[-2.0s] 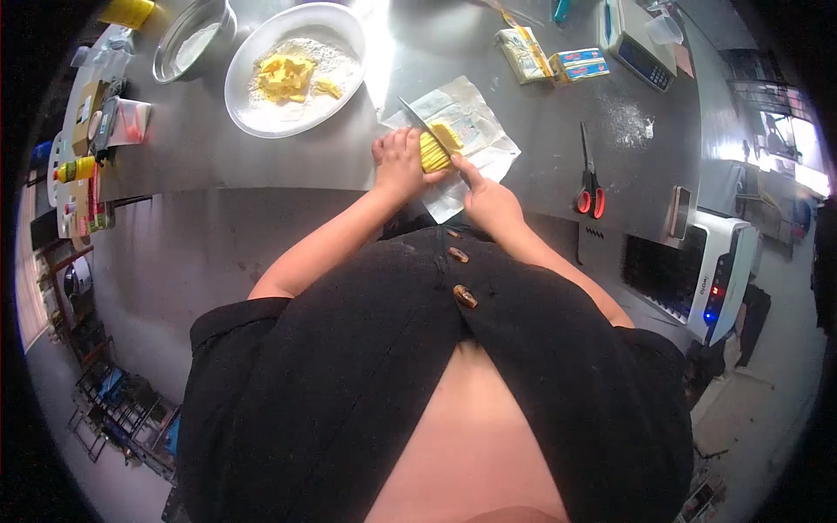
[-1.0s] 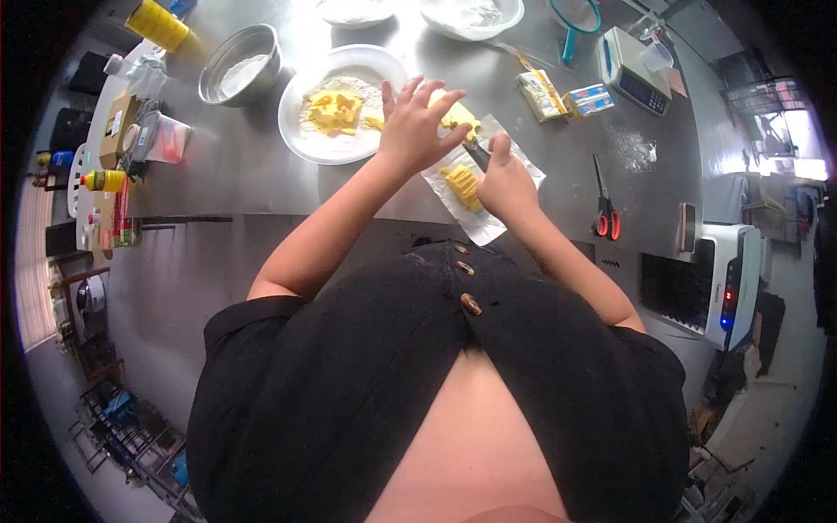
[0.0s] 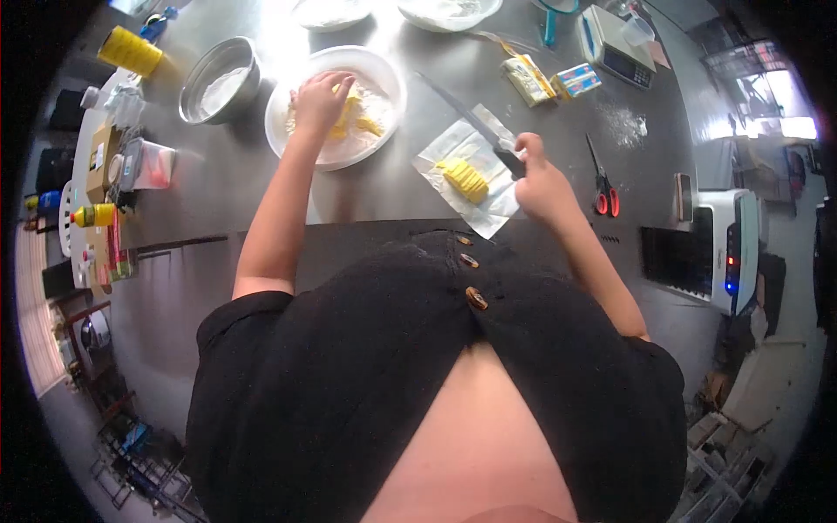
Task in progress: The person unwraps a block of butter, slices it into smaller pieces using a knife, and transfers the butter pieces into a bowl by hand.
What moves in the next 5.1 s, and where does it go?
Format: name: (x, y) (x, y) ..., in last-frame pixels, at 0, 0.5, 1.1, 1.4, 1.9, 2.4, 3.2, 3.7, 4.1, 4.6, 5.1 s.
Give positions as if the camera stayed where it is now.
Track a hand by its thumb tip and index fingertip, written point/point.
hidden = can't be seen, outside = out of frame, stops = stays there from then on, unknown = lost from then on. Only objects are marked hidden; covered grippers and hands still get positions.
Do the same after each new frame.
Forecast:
kitchen knife with black handle: (481, 128) (488, 173) (496, 174) (491, 180) (474, 173) (486, 179) (479, 178) (468, 178) (492, 156) (425, 122) (394, 121)
left hand: (348, 82)/(344, 76) (459, 180)/(441, 144) (475, 195)/(445, 161) (473, 195)/(445, 162) (474, 195)/(448, 163) (471, 197)/(448, 162) (473, 193)/(446, 162) (475, 194)/(446, 164) (476, 199)/(439, 159) (435, 98)/(428, 81) (395, 98)/(386, 92)
right hand: (524, 178)/(519, 143) (529, 218)/(508, 180) (538, 213)/(512, 181) (533, 216)/(507, 187) (512, 215)/(491, 186) (523, 217)/(504, 189) (518, 217)/(498, 190) (504, 217)/(484, 190) (523, 210)/(503, 181) (457, 150)/(452, 116) (434, 141)/(418, 113)

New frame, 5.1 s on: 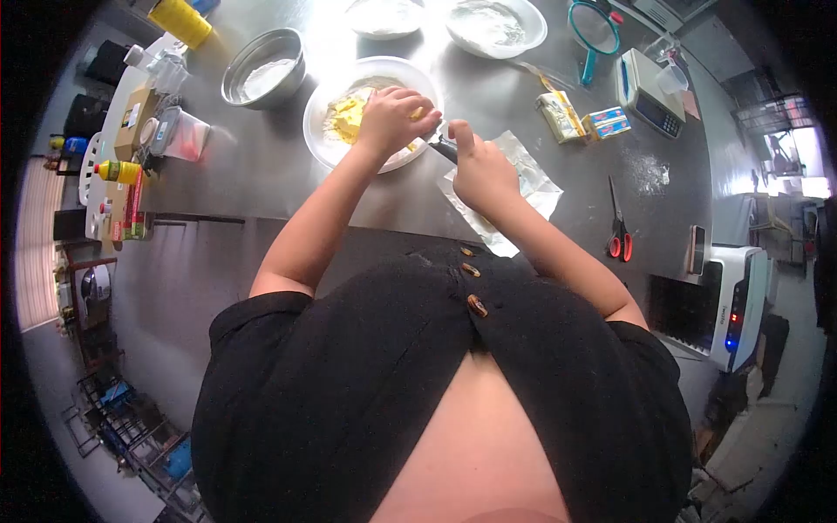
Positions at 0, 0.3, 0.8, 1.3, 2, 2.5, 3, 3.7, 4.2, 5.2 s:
kitchen knife with black handle: (429, 139) (458, 141) (505, 202) (505, 210) (487, 200) (508, 209) (504, 213) (494, 206) (493, 201) (444, 133)
left hand: (433, 116)/(425, 110) (387, 94)/(376, 92) (469, 195)/(465, 178) (491, 223)/(464, 190) (491, 222)/(467, 190) (489, 222)/(466, 189) (487, 224)/(466, 189) (488, 223)/(468, 190) (486, 223)/(467, 191) (443, 106)/(442, 100)
right hand: (464, 164)/(453, 135) (501, 186)/(492, 149) (538, 244)/(521, 205) (540, 249)/(518, 216) (523, 243)/(503, 218) (539, 253)/(525, 223) (538, 257)/(523, 223) (526, 249)/(512, 220) (527, 245)/(507, 221) (473, 153)/(458, 134)

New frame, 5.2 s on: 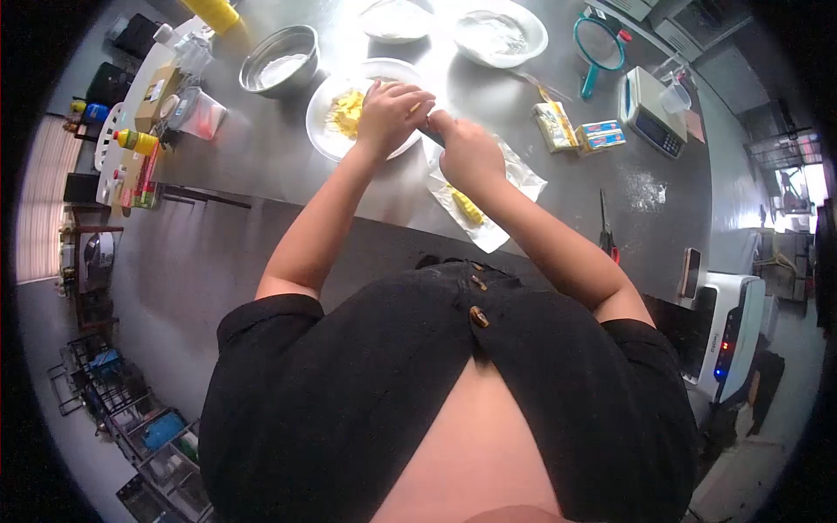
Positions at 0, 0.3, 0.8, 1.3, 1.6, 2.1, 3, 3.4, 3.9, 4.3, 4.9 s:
kitchen knife with black handle: (424, 127) (412, 125) (488, 193) (481, 210) (478, 210) (474, 213) (501, 191) (471, 137) (413, 130) (432, 121) (412, 105)
left hand: (427, 104)/(427, 98) (392, 96)/(392, 90) (413, 122)/(405, 111) (464, 214)/(450, 189) (464, 215)/(449, 192) (464, 217)/(450, 194) (462, 219)/(451, 189) (448, 152)/(444, 124) (385, 106)/(385, 103) (356, 91)/(355, 87) (356, 107)/(361, 93)
right hand: (450, 147)/(436, 129) (452, 155)/(436, 136) (518, 242)/(507, 200) (520, 255)/(498, 223) (517, 256)/(496, 226) (509, 248)/(489, 223) (531, 244)/(512, 220) (504, 201)/(477, 175) (450, 170)/(425, 157) (475, 166)/(451, 142) (456, 153)/(444, 120)

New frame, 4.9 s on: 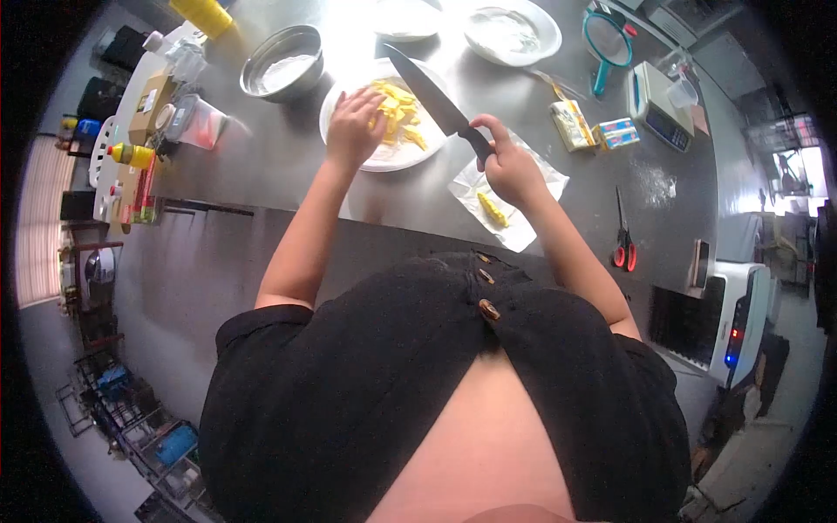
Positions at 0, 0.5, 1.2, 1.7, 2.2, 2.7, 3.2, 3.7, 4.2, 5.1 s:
kitchen knife with black handle: (442, 110) (532, 180) (531, 205) stops
yellow butter block: (492, 209) (492, 209) (503, 215) (504, 214) (510, 211) (508, 210) (513, 212) stops
left hand: (378, 111)/(383, 96) (374, 123)/(380, 107) (492, 223)/(503, 217) (489, 216)/(498, 207) (494, 211)/(505, 200) (488, 206)/(504, 203) (496, 209)/(508, 204) (478, 146)/(472, 129) (500, 201)/(504, 185) (482, 162)/(478, 152)
right hand: (489, 160)/(475, 125) (558, 228)/(556, 197) (555, 251)/(548, 226) stops

